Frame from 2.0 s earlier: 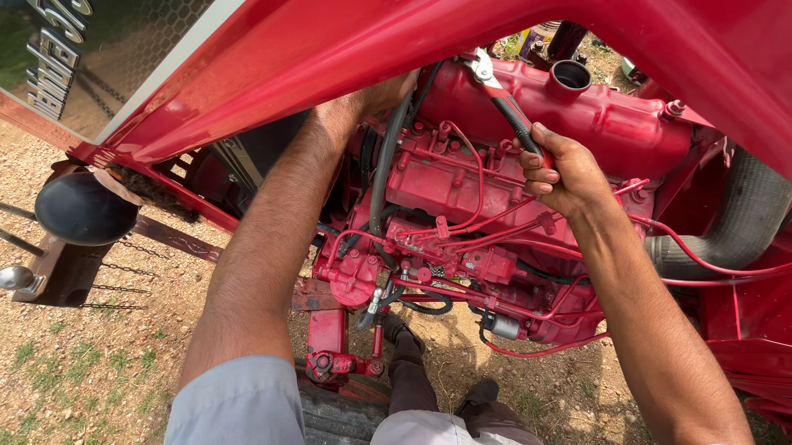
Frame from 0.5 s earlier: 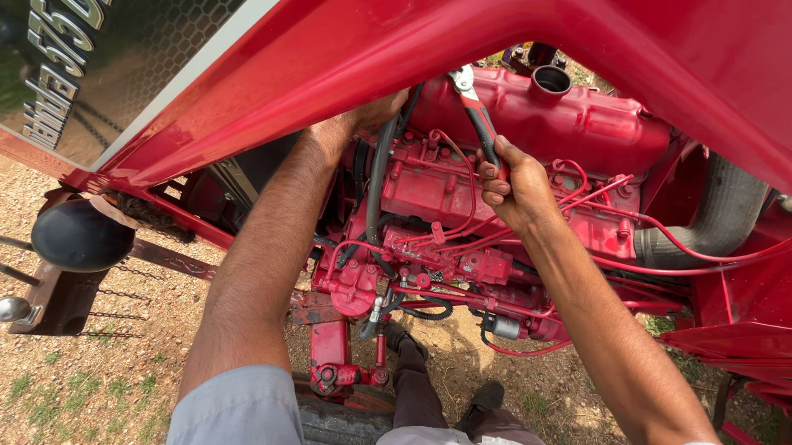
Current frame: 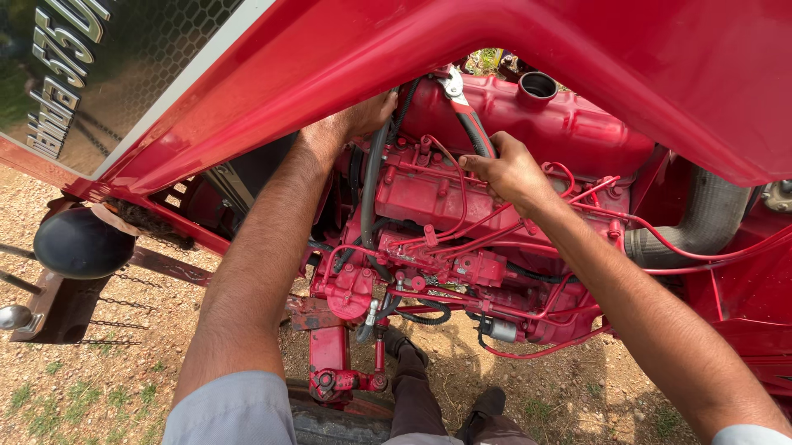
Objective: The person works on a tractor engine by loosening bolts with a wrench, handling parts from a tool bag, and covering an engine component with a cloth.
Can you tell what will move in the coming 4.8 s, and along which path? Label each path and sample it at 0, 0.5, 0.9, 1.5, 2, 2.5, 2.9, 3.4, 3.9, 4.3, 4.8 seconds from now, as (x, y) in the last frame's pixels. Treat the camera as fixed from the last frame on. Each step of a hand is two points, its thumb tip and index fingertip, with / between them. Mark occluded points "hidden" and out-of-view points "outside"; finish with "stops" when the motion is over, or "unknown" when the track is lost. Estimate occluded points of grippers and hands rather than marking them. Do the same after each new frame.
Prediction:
adjustable wrench with red and black handle: (471, 122) (507, 102) (504, 102) (494, 120) (484, 135) (472, 152) (461, 168) (469, 172) (544, 226) (614, 278) (719, 354)
left hand: (388, 86)/(376, 72) (391, 87)/(385, 64) (418, 73)/(415, 53) (419, 67)/(415, 50) (416, 67)/(413, 50) (430, 66)/(428, 50) (490, 107)/(493, 93) (486, 111)/(489, 99) (479, 109)/(482, 97) (499, 83)/(504, 64) outside
right hand: (463, 159)/(480, 160) (525, 128)/(527, 113) (524, 127)/(531, 108) (501, 145)/(519, 164) (508, 148)/(516, 159) (470, 185)/(478, 190) (439, 167)/(440, 165) (448, 165)/(447, 169) (540, 132)/(538, 136) (508, 189)/(509, 189) (725, 416)/(746, 397)

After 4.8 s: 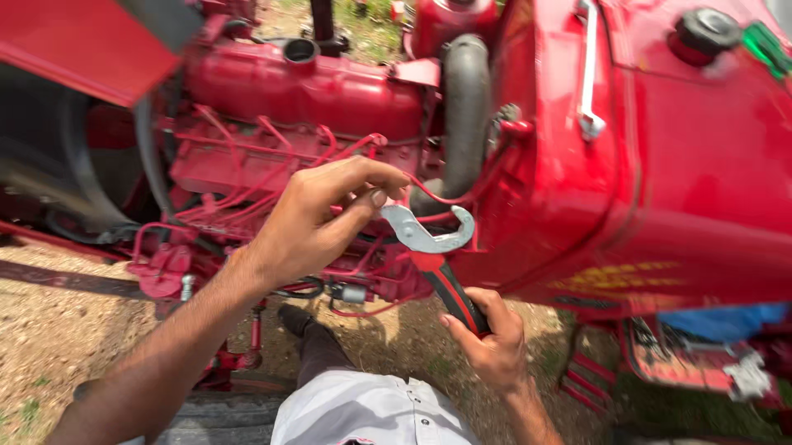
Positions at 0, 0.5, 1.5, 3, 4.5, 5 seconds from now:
adjustable wrench with red and black handle: (439, 272) outside outside outside hidden hidden
left hand: (387, 209)/(404, 191) outside/(565, 443) outside outside outside outside
right hand: (445, 320)/(461, 301) outside outside outside outside (769, 412)/(759, 400)

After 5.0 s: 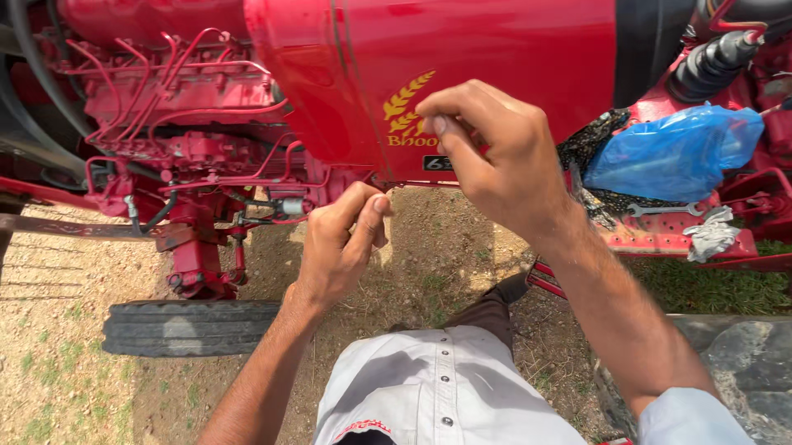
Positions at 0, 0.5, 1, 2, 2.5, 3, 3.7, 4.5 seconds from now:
silver ring spanner: hidden outside outside (234, 28) (217, 43) (187, 38) (206, 40) (178, 34)
left hand: (381, 197)/(387, 209) (299, 234)/(297, 212) (176, 122)/(183, 106) outside outside outside/(224, 1) outside outside/(215, 1)
right hand: (446, 117)/(431, 104) outside outside (223, 11)/(222, 23) (196, 14)/(196, 30) (165, 12)/(168, 29) (181, 27)/(175, 39) (163, 50)/(166, 61)

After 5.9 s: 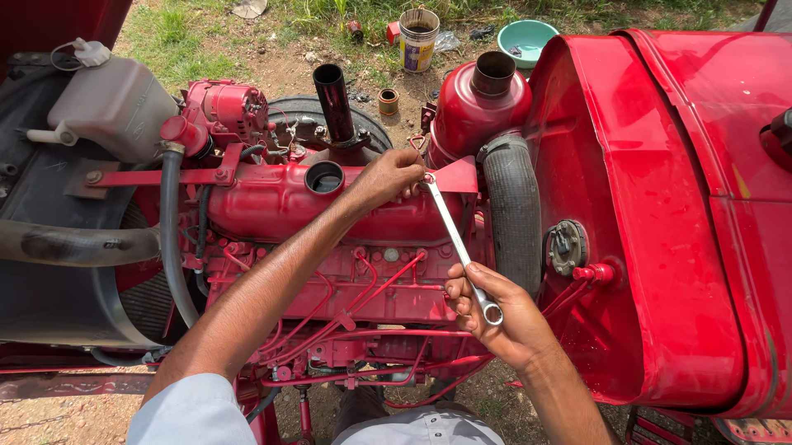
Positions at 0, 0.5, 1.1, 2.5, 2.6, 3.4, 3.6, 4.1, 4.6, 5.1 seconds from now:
silver ring spanner: (459, 246) (458, 241) (442, 251) (259, 161) (260, 160) (266, 160) (296, 194) (265, 160) (291, 184) (286, 157)
left hand: (422, 171)/(423, 181) (412, 168)/(420, 174) (424, 165)/(429, 173) (223, 171)/(233, 169) (223, 171)/(234, 169) (223, 170)/(233, 170) (223, 167)/(233, 169) (226, 174)/(232, 175) (220, 168)/(230, 174) (219, 178)/(228, 174)
right hand: (476, 268)/(458, 276) (467, 256)/(479, 281) (439, 273)/(447, 300) (263, 158)/(265, 157) (262, 158)/(268, 157) (272, 150)/(283, 160) (265, 166)/(279, 168) (266, 152)/(282, 153) (289, 190)/(314, 162) (291, 163)/(298, 151)

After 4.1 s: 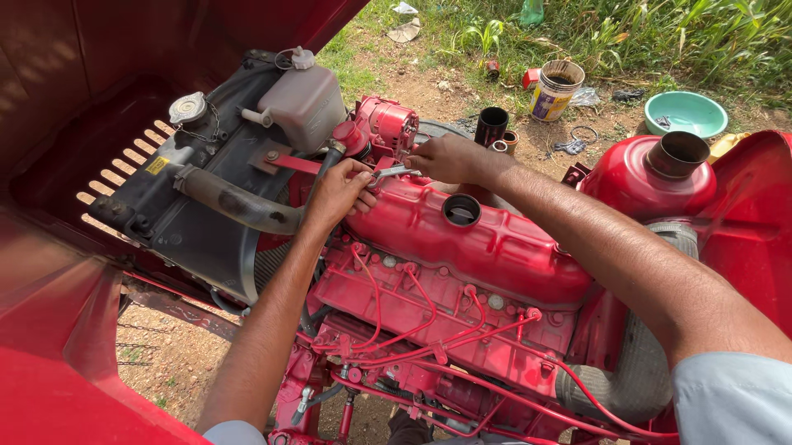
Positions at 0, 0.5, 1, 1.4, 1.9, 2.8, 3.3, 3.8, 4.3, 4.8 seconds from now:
silver ring spanner: (403, 171) (418, 198) (424, 173) (432, 174) (430, 193) (431, 178) (435, 184) (443, 177) (445, 178) (440, 189)
right hand: (409, 164)/(419, 168) (417, 204)/(448, 185) (429, 181)/(437, 171) (443, 200)/(468, 196) (457, 203)/(462, 217) (491, 152)/(481, 170) (522, 177)/(507, 192) (525, 141)/(514, 152) (515, 151)/(503, 151) (512, 173)/(502, 171)

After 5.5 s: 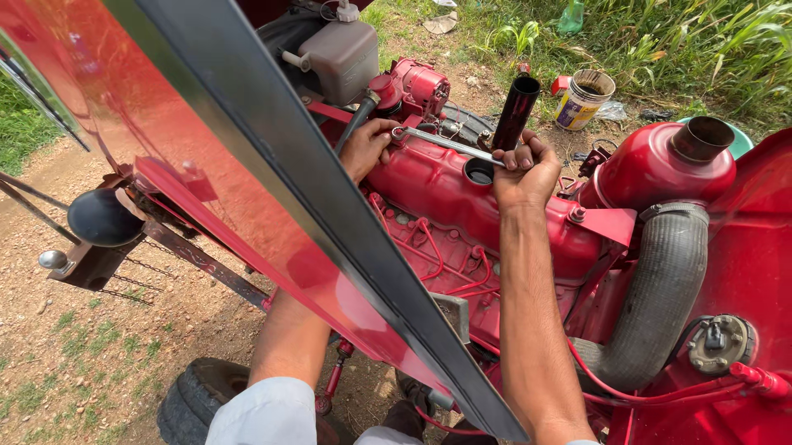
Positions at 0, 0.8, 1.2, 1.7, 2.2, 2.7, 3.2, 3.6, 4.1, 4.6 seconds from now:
silver ring spanner: (457, 146) (452, 139) (447, 147) (446, 159) (520, 185) (553, 287) (513, 253) (529, 250) stops
left hand: (386, 134)/(398, 127) (381, 127)/(392, 114) (378, 124)/(391, 113) (382, 135)/(394, 124) (470, 119)/(474, 132) (583, 232)/(577, 218) (567, 225)/(554, 229) (510, 274)/(498, 257) (499, 229)/(493, 243) (494, 215)/(492, 223)
right hand: (537, 141)/(529, 135) (532, 141)/(523, 134) (525, 152)/(519, 149) (518, 165)/(511, 160) (601, 229)/(594, 215) (542, 303)/(524, 293) (495, 251)/(483, 240) (478, 255)/(473, 248) (481, 230)/(476, 229) (474, 225)/(467, 229)

